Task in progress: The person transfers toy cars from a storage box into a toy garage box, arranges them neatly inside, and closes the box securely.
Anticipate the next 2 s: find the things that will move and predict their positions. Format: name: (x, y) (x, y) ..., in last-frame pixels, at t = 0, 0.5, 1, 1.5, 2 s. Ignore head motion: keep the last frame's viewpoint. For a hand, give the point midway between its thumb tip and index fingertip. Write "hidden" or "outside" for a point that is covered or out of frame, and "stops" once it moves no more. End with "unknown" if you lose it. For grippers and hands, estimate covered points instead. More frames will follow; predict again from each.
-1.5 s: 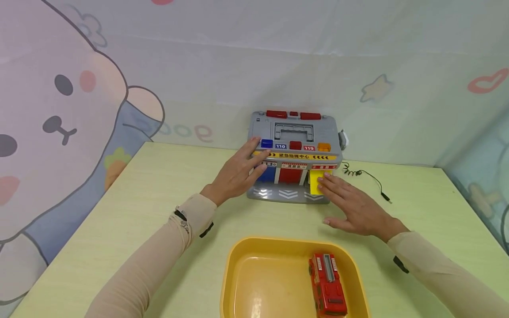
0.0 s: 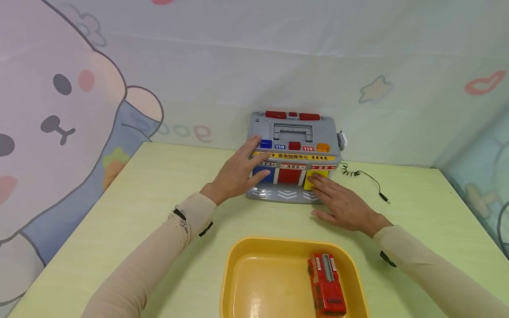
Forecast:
left hand: (267, 162) (270, 162) (274, 161) (281, 159) (284, 159)

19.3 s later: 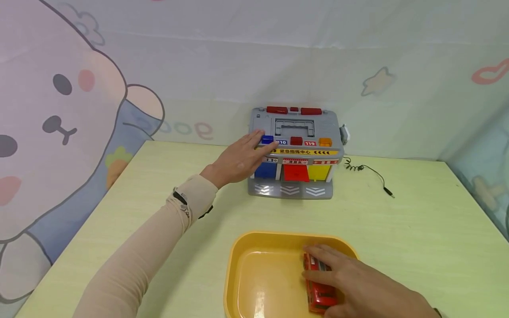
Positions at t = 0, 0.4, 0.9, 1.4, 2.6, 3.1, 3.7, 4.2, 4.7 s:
red toy fire truck: (321, 282) (320, 281) (321, 283) (321, 281) (327, 259) (329, 244) (331, 221) (330, 206) (330, 200)
right hand: (299, 288) (299, 287) (299, 289) (300, 288) (309, 269) (311, 255) (316, 230) (317, 213) (317, 206)

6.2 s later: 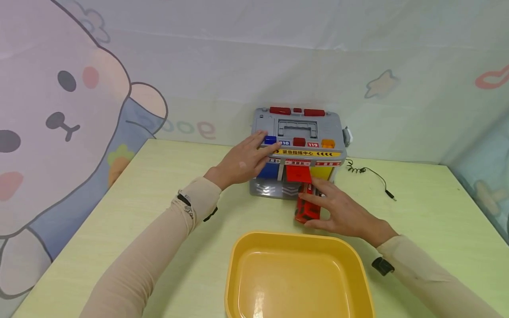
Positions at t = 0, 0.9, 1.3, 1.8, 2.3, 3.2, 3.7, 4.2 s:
red toy fire truck: (308, 203) (296, 200) (293, 198) (292, 196) (291, 194) stops
right hand: (297, 209) (285, 207) (283, 204) (281, 201) (281, 196) (284, 194) (285, 193) (288, 192)

